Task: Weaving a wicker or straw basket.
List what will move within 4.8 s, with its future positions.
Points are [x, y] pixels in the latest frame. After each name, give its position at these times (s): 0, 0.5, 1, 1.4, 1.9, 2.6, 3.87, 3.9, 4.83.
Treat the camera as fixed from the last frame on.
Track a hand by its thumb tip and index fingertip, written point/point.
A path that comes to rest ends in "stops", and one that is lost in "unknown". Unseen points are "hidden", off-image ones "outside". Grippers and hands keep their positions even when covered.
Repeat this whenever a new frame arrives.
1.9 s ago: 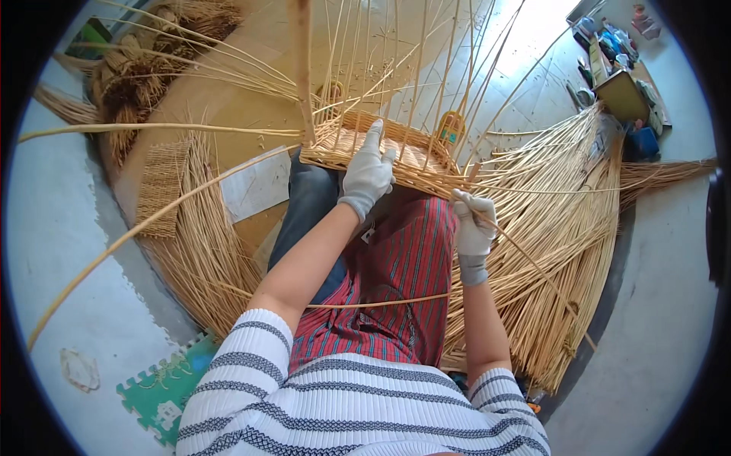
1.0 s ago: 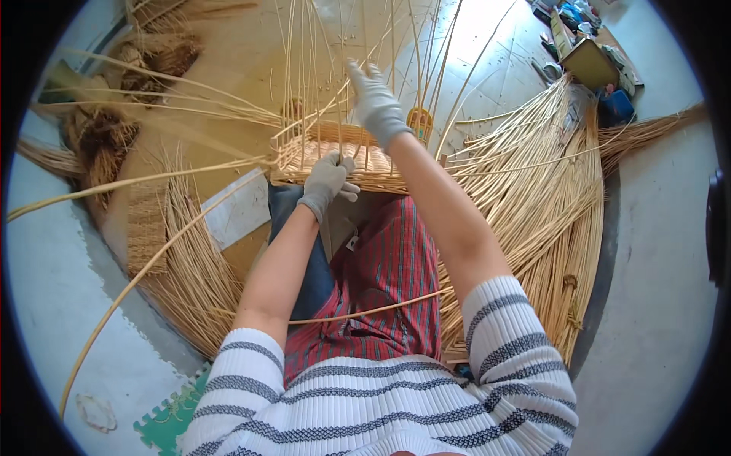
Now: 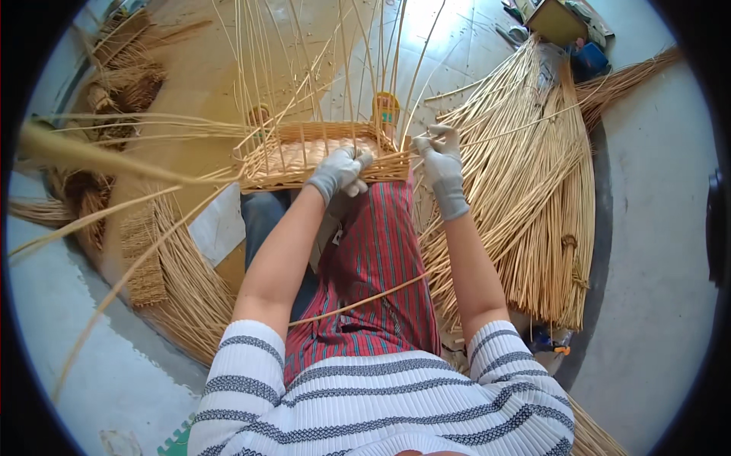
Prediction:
rectangular wicker basket: [322, 155] [329, 156] [341, 151] [326, 155] [320, 153] [322, 151] [329, 153] [330, 153] [324, 156]
long wicker strand: [428, 137] [444, 134] [466, 153] [466, 153] hidden hidden hidden hidden hidden
long wicker strand: [354, 304] [354, 304] [354, 304] [336, 194] [409, 130] [406, 150] [402, 124] [404, 125] [409, 144]
left hand: [362, 152]/[359, 154] [378, 151]/[367, 159] [365, 149]/[337, 124] [277, 218]/[279, 214] [286, 187]/[281, 157] [289, 166]/[282, 143] [319, 145]/[317, 152] [318, 144]/[319, 152] [311, 143]/[314, 152]
right hand: [418, 138]/[427, 128] [433, 128]/[433, 123] [408, 187]/[405, 179] [432, 194]/[433, 186] [377, 137]/[383, 131] [363, 151]/[373, 150] [375, 132]/[365, 137] [374, 132]/[365, 138] [379, 139]/[385, 133]

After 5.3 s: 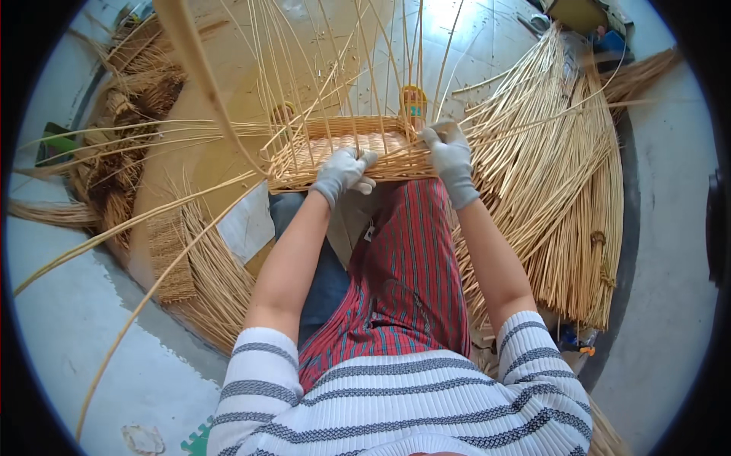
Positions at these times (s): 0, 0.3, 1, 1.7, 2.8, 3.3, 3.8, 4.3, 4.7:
rectangular wicker basket: [352, 152] [357, 151] [353, 153] [367, 137] [358, 108] [350, 102] stops
long wicker strand: [448, 132] [456, 137] [463, 143] hidden hidden hidden hidden hidden hidden
left hand: [376, 151]/[370, 158] [380, 144]/[372, 158] [424, 146]/[413, 147] [391, 159]/[399, 120] [339, 136]/[330, 98] [340, 115]/[341, 87] [307, 121]/[304, 93] [299, 112]/[305, 92] [307, 121]/[306, 88]
right hand: [424, 130]/[427, 127] [373, 83]/[371, 58] [450, 109]/[458, 108] [408, 158]/[426, 112] [366, 129]/[379, 84] [368, 109]/[371, 83] [326, 129]/[339, 80] [317, 102]/[335, 84] [346, 202]/[341, 192]

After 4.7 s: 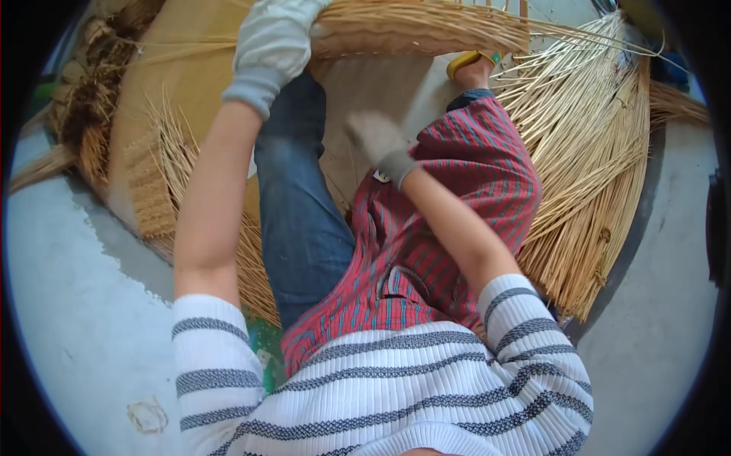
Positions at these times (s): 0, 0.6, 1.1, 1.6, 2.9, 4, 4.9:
rectangular wicker basket: [400, 25] [405, 56] [387, 90] stops
small white tape measure: hidden [361, 148] [380, 203] [465, 96] [516, 98] [510, 88] [460, 294]
left hand: [322, 40]/outside [323, 87]/[329, 50] [380, 188]/[369, 194] [235, 58]/[246, 25] [258, 80]/[269, 71] [248, 70]/[255, 60] [445, 157]/[451, 144]
right hand: [356, 139]/[351, 125] [362, 152]/[363, 147] [373, 214]/[374, 154] [447, 88]/[458, 88] [503, 93]/[506, 82] [507, 85]/[487, 72] [442, 285]/[435, 264]

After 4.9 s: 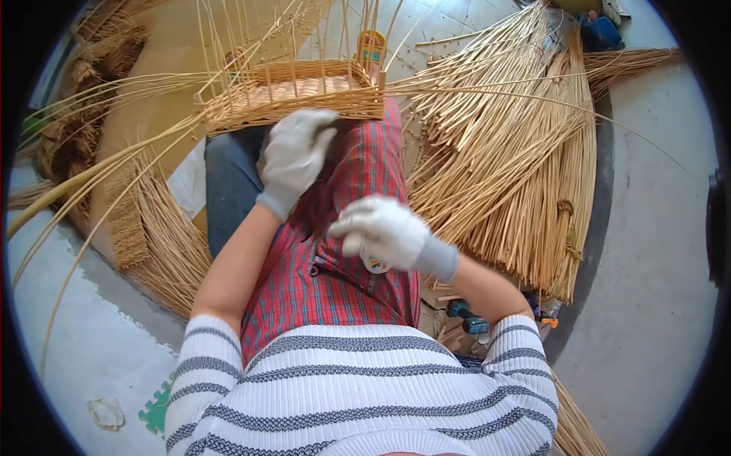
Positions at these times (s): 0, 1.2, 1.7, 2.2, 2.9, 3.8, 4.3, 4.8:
rectangular wicker basket: [295, 93] [295, 97] [293, 99] [272, 99] [306, 93] [297, 88] [294, 89] [299, 96]
left hand: [332, 130]/[332, 117] [379, 109]/[381, 76] [291, 81]/[303, 76] [396, 61]/[409, 29] [259, 123]/[264, 91] [259, 123]/[257, 94] [258, 125]/[249, 94] [401, 220]/[404, 216]
right hand: [349, 246]/[335, 223] [428, 107]/[428, 104] [374, 83]/[388, 84] [339, 70]/[358, 60] [442, 228]/[442, 223] [482, 265]/[485, 266] [515, 268]/[517, 273] [411, 269]/[402, 264]

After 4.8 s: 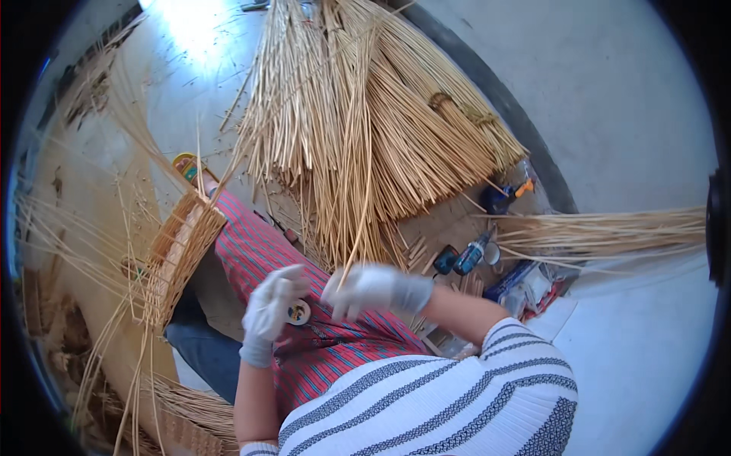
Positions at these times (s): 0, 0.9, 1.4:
long wicker strand: [365, 205] [199, 215] [202, 205]
left hand: [288, 282]/[296, 272] [181, 350]/[184, 346] [185, 337]/[181, 331]
right hand: [336, 302]/[332, 303] [192, 217]/[194, 212] [197, 207]/[200, 204]

